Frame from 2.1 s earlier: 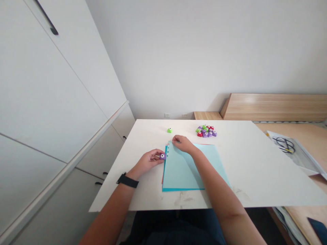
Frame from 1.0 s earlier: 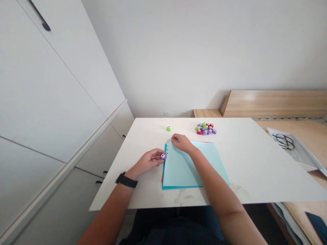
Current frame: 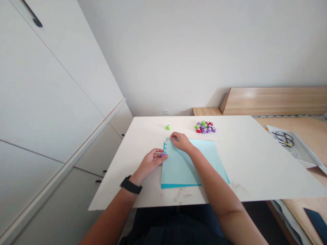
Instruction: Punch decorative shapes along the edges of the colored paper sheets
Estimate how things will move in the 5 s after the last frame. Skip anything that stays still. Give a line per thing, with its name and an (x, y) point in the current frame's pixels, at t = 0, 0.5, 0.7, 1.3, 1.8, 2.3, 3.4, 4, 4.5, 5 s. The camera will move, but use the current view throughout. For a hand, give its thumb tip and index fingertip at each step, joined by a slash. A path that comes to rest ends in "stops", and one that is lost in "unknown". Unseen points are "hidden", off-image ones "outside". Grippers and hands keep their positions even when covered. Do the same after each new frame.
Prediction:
purple craft punch: (163, 156) (165, 156) (165, 155) (165, 155) (165, 155) (165, 155) (162, 128) (163, 132) stops
left hand: (167, 156)/(164, 153) (169, 157)/(168, 154) (169, 155)/(167, 153) (170, 156)/(167, 154) (171, 155)/(168, 154) (171, 155)/(168, 154) (163, 125)/(164, 130) (164, 128)/(163, 128) (202, 131)/(203, 126) (198, 129)/(198, 125)

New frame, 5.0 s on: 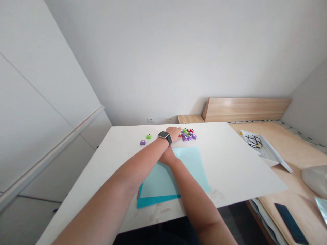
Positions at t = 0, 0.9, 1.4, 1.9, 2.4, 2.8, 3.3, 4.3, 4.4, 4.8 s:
red craft punch: (180, 135) (137, 164) (139, 164) (138, 166) (140, 171) (141, 173) (145, 172) stops
left hand: (178, 138)/(179, 134) (141, 166)/(144, 161) (137, 164)/(141, 158) (141, 167)/(142, 164) (144, 174)/(142, 169) (145, 175)/(142, 170) (145, 172)/(146, 169) stops

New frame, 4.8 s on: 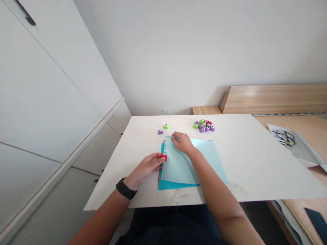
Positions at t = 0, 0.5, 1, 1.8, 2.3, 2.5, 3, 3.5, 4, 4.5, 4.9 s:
red craft punch: (164, 158) (164, 158) (163, 157) (163, 156) (157, 154) (155, 152) (150, 144) stops
left hand: (165, 159)/(166, 157) (165, 159)/(166, 157) (166, 158)/(167, 157) (165, 157)/(166, 155) (158, 153)/(160, 154) (154, 150)/(157, 151) (154, 145)/(153, 143) (159, 160)/(164, 157) (160, 159)/(163, 156) (162, 157)/(163, 157) (162, 148)/(164, 149)
right hand: (173, 138)/(172, 138) (173, 138)/(172, 138) (172, 138)/(171, 138) (173, 138)/(172, 138) (173, 138)/(172, 139) (173, 138)/(172, 139) (174, 138)/(173, 138) (177, 137)/(176, 137) (179, 138)/(179, 139) (182, 140)/(180, 138) (183, 141)/(180, 140)

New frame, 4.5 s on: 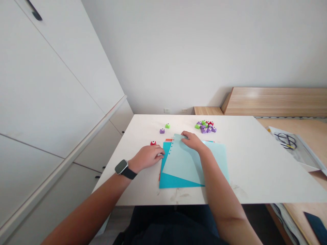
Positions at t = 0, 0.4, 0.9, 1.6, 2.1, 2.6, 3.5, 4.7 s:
red craft punch: (153, 143) (153, 143) (152, 144) (149, 143) (147, 143) (147, 143) (147, 143) (144, 142)
light blue paper sheet: (196, 160) (197, 162) (197, 160) (202, 160) (205, 161) (198, 162) (194, 163) (193, 164)
left hand: (164, 156)/(165, 156) (164, 147)/(166, 148) (157, 143)/(159, 141) (157, 144)/(159, 144) (168, 166)/(174, 158) (164, 154)/(165, 143) (166, 151)/(167, 141) (146, 144)/(146, 141)
right hand: (184, 140)/(182, 138) (185, 141)/(182, 140) (190, 133)/(189, 136) (202, 129)/(201, 130) (202, 128)/(202, 131) (186, 137)/(185, 139) (179, 139)/(178, 141) (178, 140)/(177, 141)

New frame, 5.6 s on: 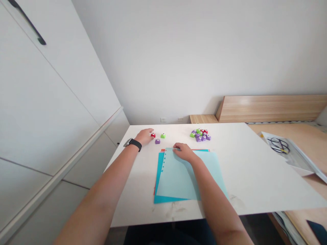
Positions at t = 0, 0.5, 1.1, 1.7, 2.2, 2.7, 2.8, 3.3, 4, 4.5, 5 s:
green craft punch: (192, 135) (192, 135) (189, 131) (157, 171) (157, 173) stops
left hand: (154, 136)/(155, 131) (193, 137)/(195, 132) (191, 134)/(190, 130) (157, 176)/(157, 169) (158, 178)/(158, 171) stops

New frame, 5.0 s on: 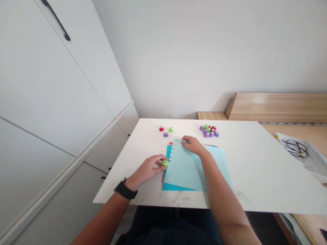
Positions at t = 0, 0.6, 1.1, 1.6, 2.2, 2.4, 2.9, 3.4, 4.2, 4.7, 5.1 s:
left hand: (166, 168)/(168, 162) (165, 167)/(168, 161) (166, 167)/(168, 161) (167, 167)/(169, 161) (167, 168)/(169, 162) (166, 169)/(167, 162) (167, 168)/(168, 162) (167, 169)/(167, 162) (169, 167)/(168, 161) (171, 166)/(170, 160) (173, 162)/(172, 160)
right hand: (183, 143)/(182, 143) (183, 143)/(182, 143) (183, 143)/(182, 144) (183, 143)/(182, 144) (183, 142)/(182, 143) (183, 143)/(182, 143) (183, 143)/(182, 143) (180, 142)/(180, 138) (170, 185)/(174, 170) (174, 178)/(170, 175) (173, 181)/(170, 177)

